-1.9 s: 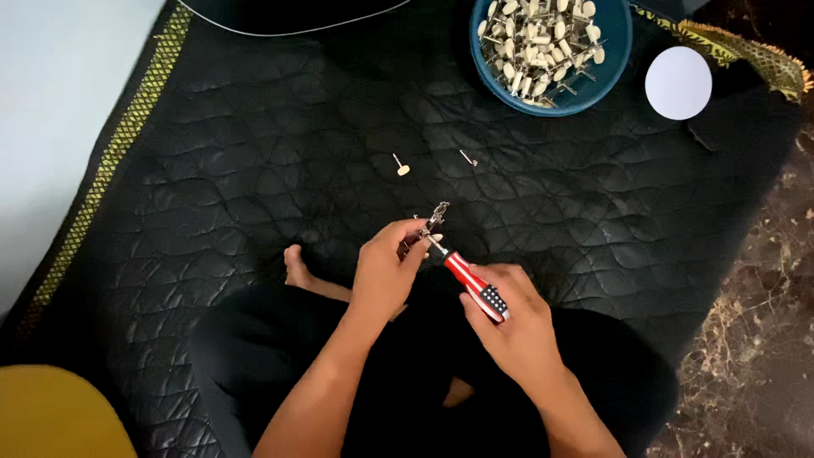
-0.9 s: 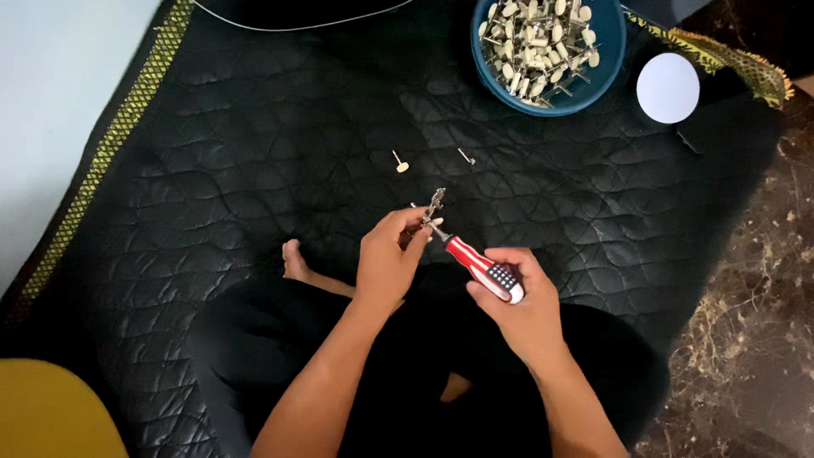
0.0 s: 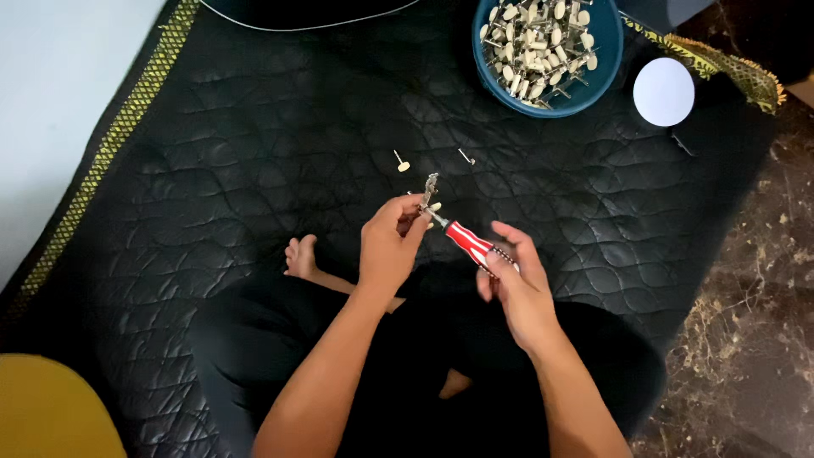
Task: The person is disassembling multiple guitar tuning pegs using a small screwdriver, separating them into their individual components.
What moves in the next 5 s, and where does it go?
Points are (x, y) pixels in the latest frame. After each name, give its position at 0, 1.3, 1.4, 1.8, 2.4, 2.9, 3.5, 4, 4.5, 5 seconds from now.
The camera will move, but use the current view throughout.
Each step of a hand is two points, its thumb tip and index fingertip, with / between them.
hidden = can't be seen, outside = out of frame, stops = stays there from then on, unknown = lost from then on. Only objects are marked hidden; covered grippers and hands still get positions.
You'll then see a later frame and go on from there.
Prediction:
stars-and-stripes screwdriver: (474, 246) (466, 222) (471, 219) (462, 222) (460, 226) (453, 230) (469, 220) (490, 233) stops
metal tuner mounting plate: (427, 197) (412, 192) (416, 191) (412, 194) (411, 196) (415, 195) (418, 199) (429, 202) (408, 196) (397, 193)
tuning key with cream knob: (434, 207) (422, 201) (426, 201) (420, 204) (416, 205) (419, 205) (419, 209) (413, 211) (407, 212) (397, 209)
left hand: (427, 214)/(423, 198) (415, 209)/(411, 196) (416, 209)/(412, 196) (413, 211)/(411, 200) (411, 213)/(408, 201) (412, 212)/(411, 199) (414, 215)/(413, 199) (419, 223)/(423, 206) (404, 216)/(404, 204) (392, 211)/(393, 199)
right hand: (486, 256)/(496, 228) (460, 243)/(475, 215) (459, 240)/(477, 204) (461, 235)/(467, 209) (470, 230)/(466, 213) (453, 249)/(453, 223) (477, 239)/(477, 218) (420, 211)/(425, 211) (426, 215)/(426, 209) (494, 181)/(489, 171)

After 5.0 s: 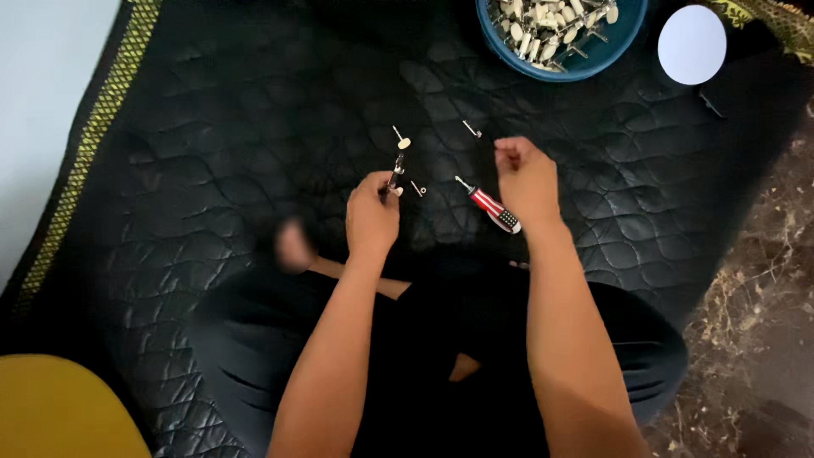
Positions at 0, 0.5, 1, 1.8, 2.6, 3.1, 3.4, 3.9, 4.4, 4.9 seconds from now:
stars-and-stripes screwdriver: (491, 207) (492, 193) (491, 171) (497, 182) (465, 168) (483, 168) (446, 188) (467, 188) stops
metal tuner mounting plate: (396, 174) (364, 166) (391, 136) (398, 135) (439, 145) (404, 127) (402, 116) (410, 108) (424, 114) (428, 117)
tuning key with cream knob: (397, 191) hidden hidden (387, 155) (439, 162) (453, 158) (446, 169) (434, 188) stops
left hand: (391, 194)/(392, 180) (354, 172)/(359, 177) (377, 137)/(379, 144) (381, 136)/(390, 140) (428, 168)/(438, 157) (399, 153)/(404, 141) (389, 135)/(391, 128) (410, 128)/(414, 129) (421, 146)/(422, 137) (429, 151)/(431, 139)
right hand: (501, 156)/(496, 145) (491, 204)/(496, 185) (492, 182)/(499, 177) (489, 187)/(500, 174) (441, 175)/(450, 170) (456, 169)/(467, 170) (436, 199)/(444, 194) (460, 213)/(468, 168) (456, 202)/(457, 168) (461, 201)/(462, 170)

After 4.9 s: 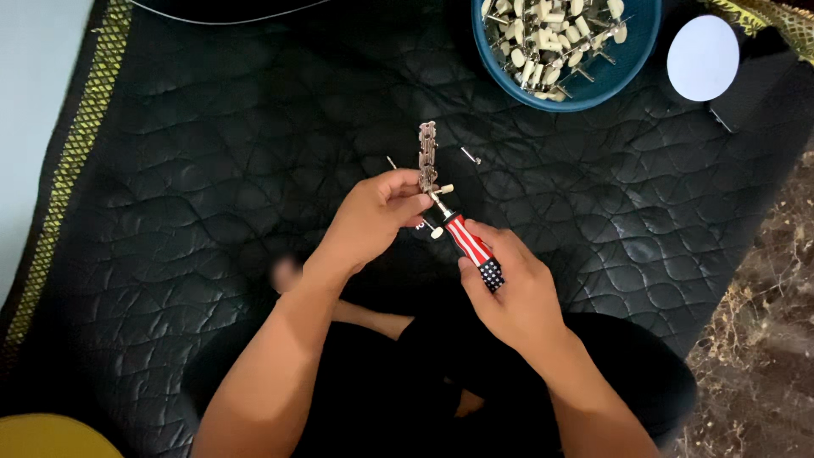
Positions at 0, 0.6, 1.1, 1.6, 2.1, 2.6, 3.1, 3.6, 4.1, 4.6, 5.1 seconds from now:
stars-and-stripes screwdriver: (468, 244) (471, 247) (483, 247) (482, 239) (500, 236) (477, 236) (390, 234) (396, 244) (402, 262) (408, 264) (413, 268)
metal tuner mounting plate: (427, 159) (434, 157) (443, 169) (431, 155) (438, 165) (428, 156) (345, 166) (351, 193) (369, 206) (370, 204) (380, 210)
left hand: (429, 198)/(431, 181) (428, 198)/(429, 175) (431, 196)/(438, 166) (427, 193)/(428, 164) (426, 195)/(432, 173) (421, 193)/(421, 171) (347, 204)/(345, 192) (350, 229)/(350, 213) (362, 241)/(363, 228) (365, 242)/(365, 226) (372, 248)/(368, 231)
right hand: (466, 259)/(467, 225) (478, 260)/(470, 221) (495, 258)/(470, 222) (500, 242)/(481, 221) (500, 249)/(489, 215) (461, 270)/(472, 217) (389, 255)/(387, 223) (386, 269)/(394, 229) (409, 255)/(397, 258) (408, 274)/(412, 255) (409, 293)/(415, 265)

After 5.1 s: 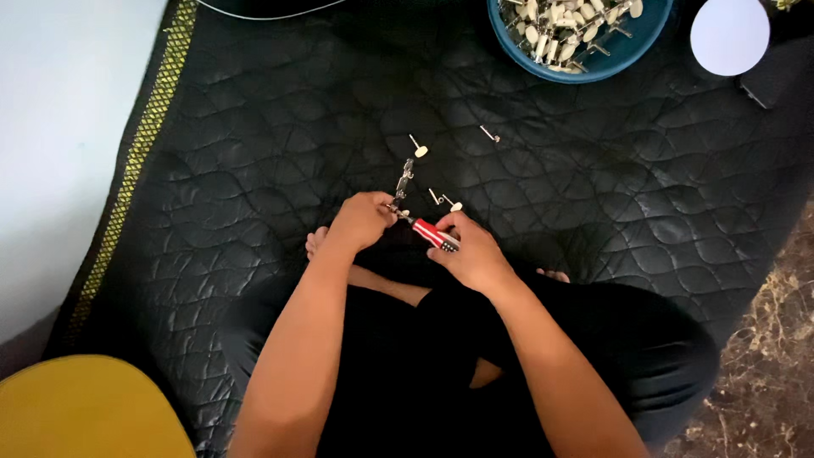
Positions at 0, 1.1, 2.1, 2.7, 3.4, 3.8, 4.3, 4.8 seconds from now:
stars-and-stripes screwdriver: (430, 233) (433, 227) (511, 202) (511, 202) (511, 202) (511, 202) (511, 202) (473, 197)
metal tuner mounting plate: (402, 186) (409, 184) (434, 186) (431, 191) (426, 192) (424, 197) (418, 199) (417, 189)
left hand: (394, 220)/(391, 207) (402, 218)/(404, 208) (419, 216)/(421, 203) (415, 222)/(412, 195) (408, 214)/(412, 210) (407, 212)/(409, 211) (399, 214)/(403, 213) (398, 216)/(401, 205)
right hand: (426, 256)/(432, 232) (432, 231)/(425, 220) (420, 208)/(424, 210) (418, 211)/(418, 208) (419, 213)/(425, 207) (419, 216)/(424, 209) (445, 202)/(454, 200) (476, 212)/(487, 202)

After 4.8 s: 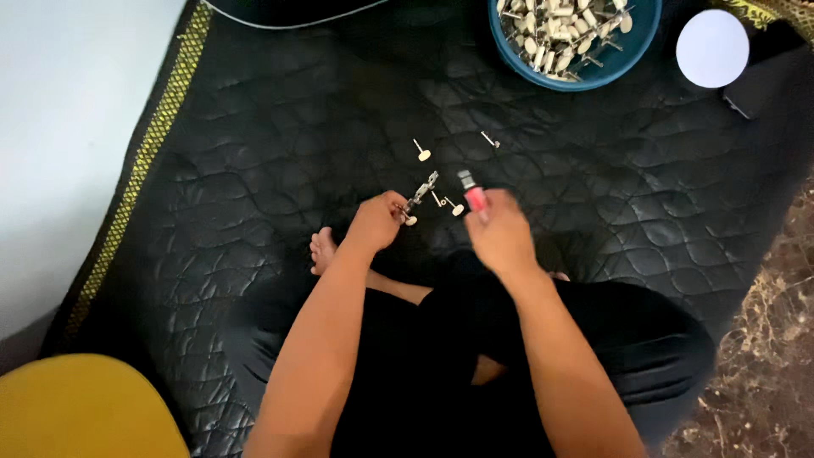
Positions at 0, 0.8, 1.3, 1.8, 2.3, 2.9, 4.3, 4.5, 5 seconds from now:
stars-and-stripes screwdriver: (476, 200) (435, 227) (437, 225) (436, 222) (432, 217) (441, 212) (446, 221) (442, 223) (439, 227)
metal tuner mounting plate: (420, 193) (424, 185) (426, 185) (426, 175) (421, 166) (421, 162) (421, 193) stops
left hand: (402, 219)/(404, 209) (397, 207)/(409, 198) (399, 204)/(410, 194) (400, 198)/(408, 186) (395, 191)/(405, 179) (399, 189)/(408, 176) (401, 215)/(408, 205) stops
right hand: (478, 215)/(488, 205) (441, 235)/(439, 217) (443, 228)/(441, 215) (431, 233)/(438, 214) (423, 239)/(442, 204) (427, 230)/(443, 204) (459, 216)/(455, 209) (439, 236)/(450, 211) (435, 244)/(447, 220)

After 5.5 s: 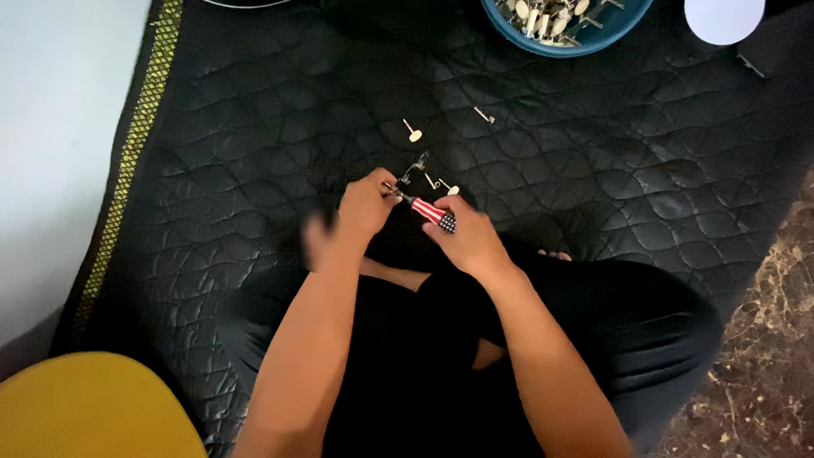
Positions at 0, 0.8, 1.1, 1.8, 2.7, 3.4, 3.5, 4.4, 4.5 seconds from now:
stars-and-stripes screwdriver: (429, 211) (436, 210) (491, 178) (507, 174) (487, 177) stops
metal tuner mounting plate: (410, 173) (411, 175) (411, 178) (422, 178) (373, 115) (374, 107) stops
metal string post with gear: (389, 187) (390, 188) (392, 191) hidden (389, 193) (378, 193) (377, 195) (361, 186) (361, 186)
left hand: (398, 200)/(397, 187) (396, 200)/(395, 190) (396, 201)/(397, 191) (394, 191)/(398, 188) (339, 126)/(347, 128) (344, 125)/(346, 122) (344, 123)/(344, 119) stops
right hand: (431, 227)/(434, 204) (443, 227)/(443, 203) (485, 196)/(496, 179) (505, 200)/(514, 184) (402, 194)/(397, 194) (396, 200)/(384, 187) (391, 205)/(383, 191) (409, 142)/(402, 125) (411, 142)/(402, 126)

